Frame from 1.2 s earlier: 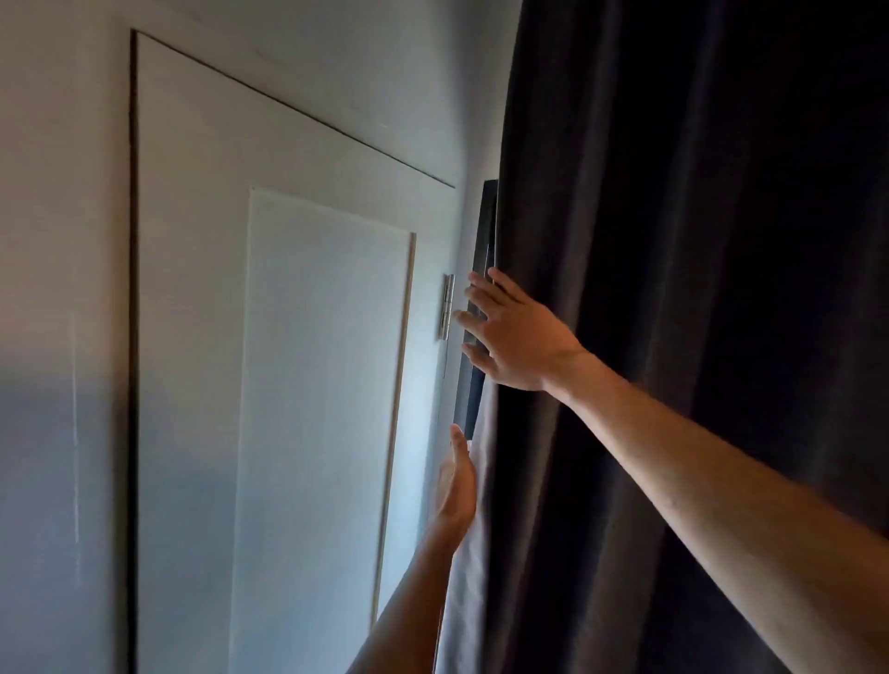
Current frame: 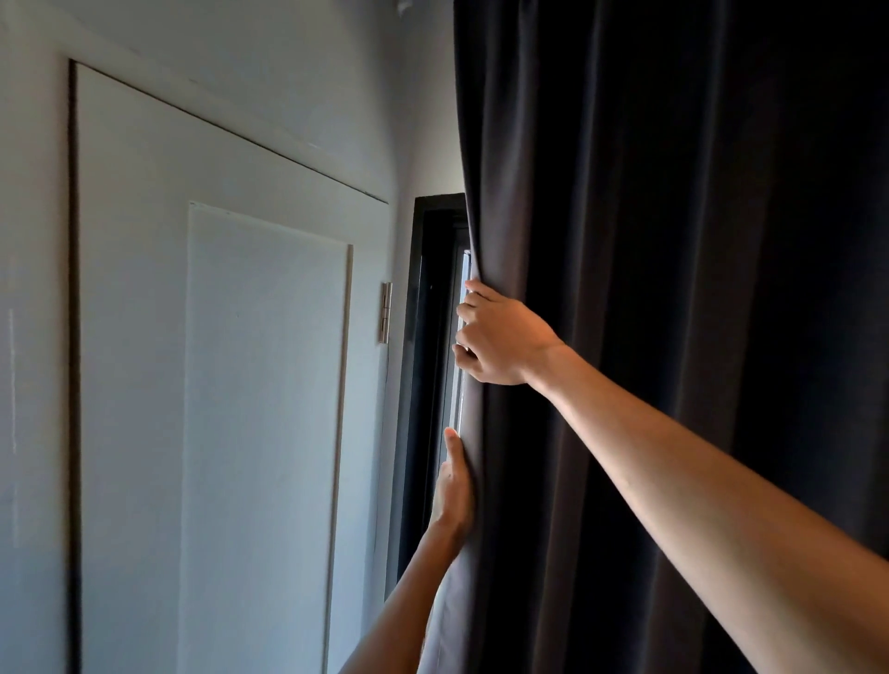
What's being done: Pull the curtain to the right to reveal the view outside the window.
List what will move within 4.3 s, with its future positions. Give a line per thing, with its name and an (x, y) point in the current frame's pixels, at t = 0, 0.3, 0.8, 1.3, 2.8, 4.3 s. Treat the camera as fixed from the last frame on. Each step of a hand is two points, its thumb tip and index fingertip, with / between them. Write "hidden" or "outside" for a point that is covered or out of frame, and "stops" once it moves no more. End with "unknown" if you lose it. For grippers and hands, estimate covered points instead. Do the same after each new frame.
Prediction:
dark gray curtain: (667, 333) (709, 341) outside outside hidden hidden
left hand: (454, 427)/(478, 429) (473, 429)/(515, 450) (716, 473)/(735, 464) outside outside outside
right hand: (454, 347)/(480, 350) (487, 342)/(520, 350) (719, 367)/(767, 384) outside unknown

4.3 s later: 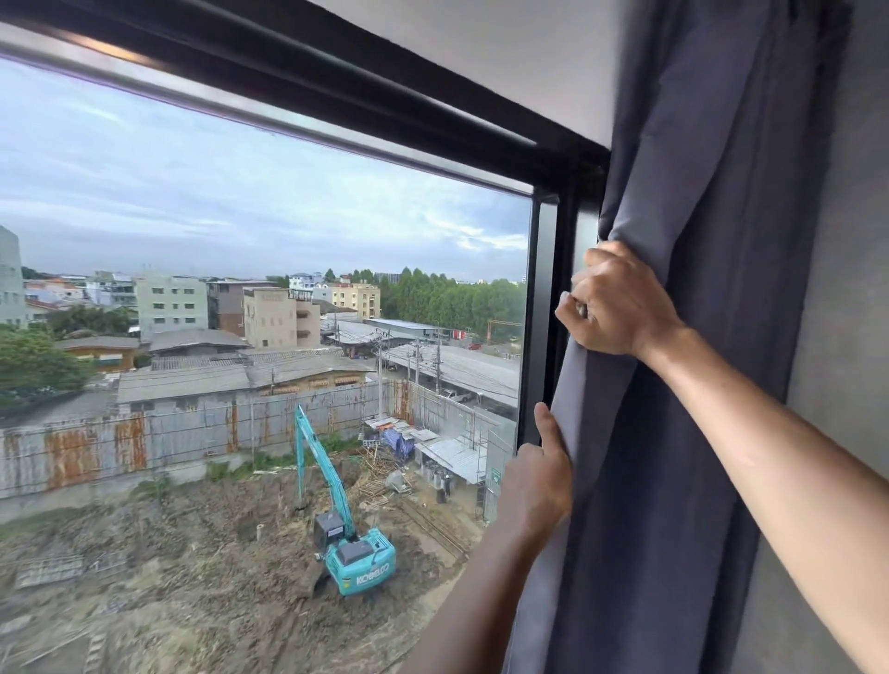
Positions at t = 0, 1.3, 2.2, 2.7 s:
dark gray curtain: (688, 375) (653, 416) (689, 456) (703, 526)
left hand: (532, 427)/(510, 412) (501, 486)/(516, 532) (511, 536)/(502, 576) (434, 653)/(426, 653)
right hand: (567, 294)/(592, 321) (515, 304)/(564, 338) (531, 310)/(591, 356) (477, 354)/(535, 402)

